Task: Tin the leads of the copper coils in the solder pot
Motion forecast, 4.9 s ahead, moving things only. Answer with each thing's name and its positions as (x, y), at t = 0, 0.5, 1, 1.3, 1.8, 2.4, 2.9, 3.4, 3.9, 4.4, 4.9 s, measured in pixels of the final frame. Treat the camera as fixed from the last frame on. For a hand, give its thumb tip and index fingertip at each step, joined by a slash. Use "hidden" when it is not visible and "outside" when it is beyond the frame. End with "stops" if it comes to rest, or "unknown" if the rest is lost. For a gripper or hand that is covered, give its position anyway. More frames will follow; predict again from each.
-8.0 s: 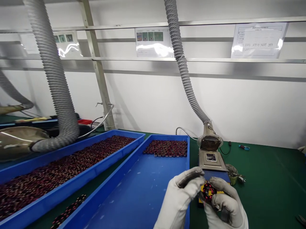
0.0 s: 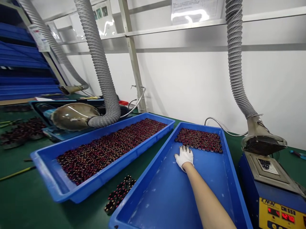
right hand: (176, 154)/(181, 146) (188, 190)/(185, 178) unknown

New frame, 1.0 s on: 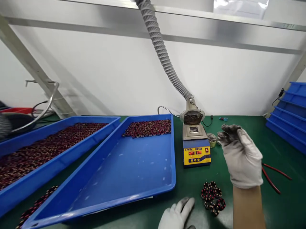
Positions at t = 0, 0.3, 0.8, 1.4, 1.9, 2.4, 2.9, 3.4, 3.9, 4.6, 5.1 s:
copper-wound stator coil: hidden hidden (205, 141) (193, 148) (192, 147) (194, 150) (190, 147) (188, 146) (185, 148) stops
right hand: (239, 131)/(236, 127) (229, 140)/(224, 135) (207, 138)/(204, 135) (196, 141)/(192, 137) (196, 144)/(189, 136) (198, 146)/(199, 147) (188, 148)/(188, 139) (192, 146)/(187, 141) (188, 146)/(184, 142) (190, 146)/(185, 142) (191, 145)/(186, 143)

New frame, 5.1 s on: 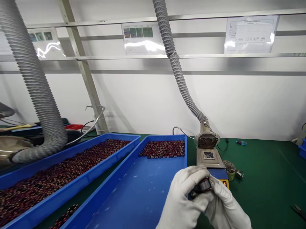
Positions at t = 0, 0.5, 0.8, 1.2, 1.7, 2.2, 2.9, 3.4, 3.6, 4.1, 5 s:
copper-wound stator coil: (204, 184) (205, 187) (203, 187) (203, 185) (204, 186) (203, 188) (202, 187) (207, 184) (204, 188) (205, 189) (205, 193)
left hand: (205, 193)/(206, 172) (200, 184)/(207, 181) (200, 188)/(202, 188) (204, 194)/(204, 176) (202, 194)/(207, 181) (197, 179)/(199, 186) (188, 176)/(191, 171) (189, 183)/(192, 170) (202, 187)/(206, 184) (197, 190)/(202, 188) (192, 188)/(195, 191)
right hand: (211, 182)/(205, 178) (206, 183)/(201, 179) (203, 188)/(200, 183) (206, 182)/(203, 178) (206, 185)/(205, 180) (203, 184)/(201, 181) (203, 186)/(201, 181) (210, 182)/(205, 179) (206, 187)/(203, 181) (207, 188)/(205, 180) (211, 191)/(208, 185)

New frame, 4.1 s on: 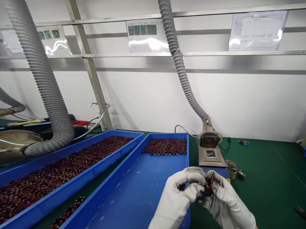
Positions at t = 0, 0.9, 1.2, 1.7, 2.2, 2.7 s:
left hand: (200, 187)/(205, 185) (195, 185)/(199, 188) (198, 187)/(202, 180) (211, 181)/(212, 172) (200, 178)/(198, 173) (191, 172)/(186, 165)
right hand: (210, 186)/(207, 178) (214, 188)/(211, 183) (212, 185)/(211, 179) (209, 195)/(207, 203) (209, 190)/(213, 202) (208, 190)/(211, 206)

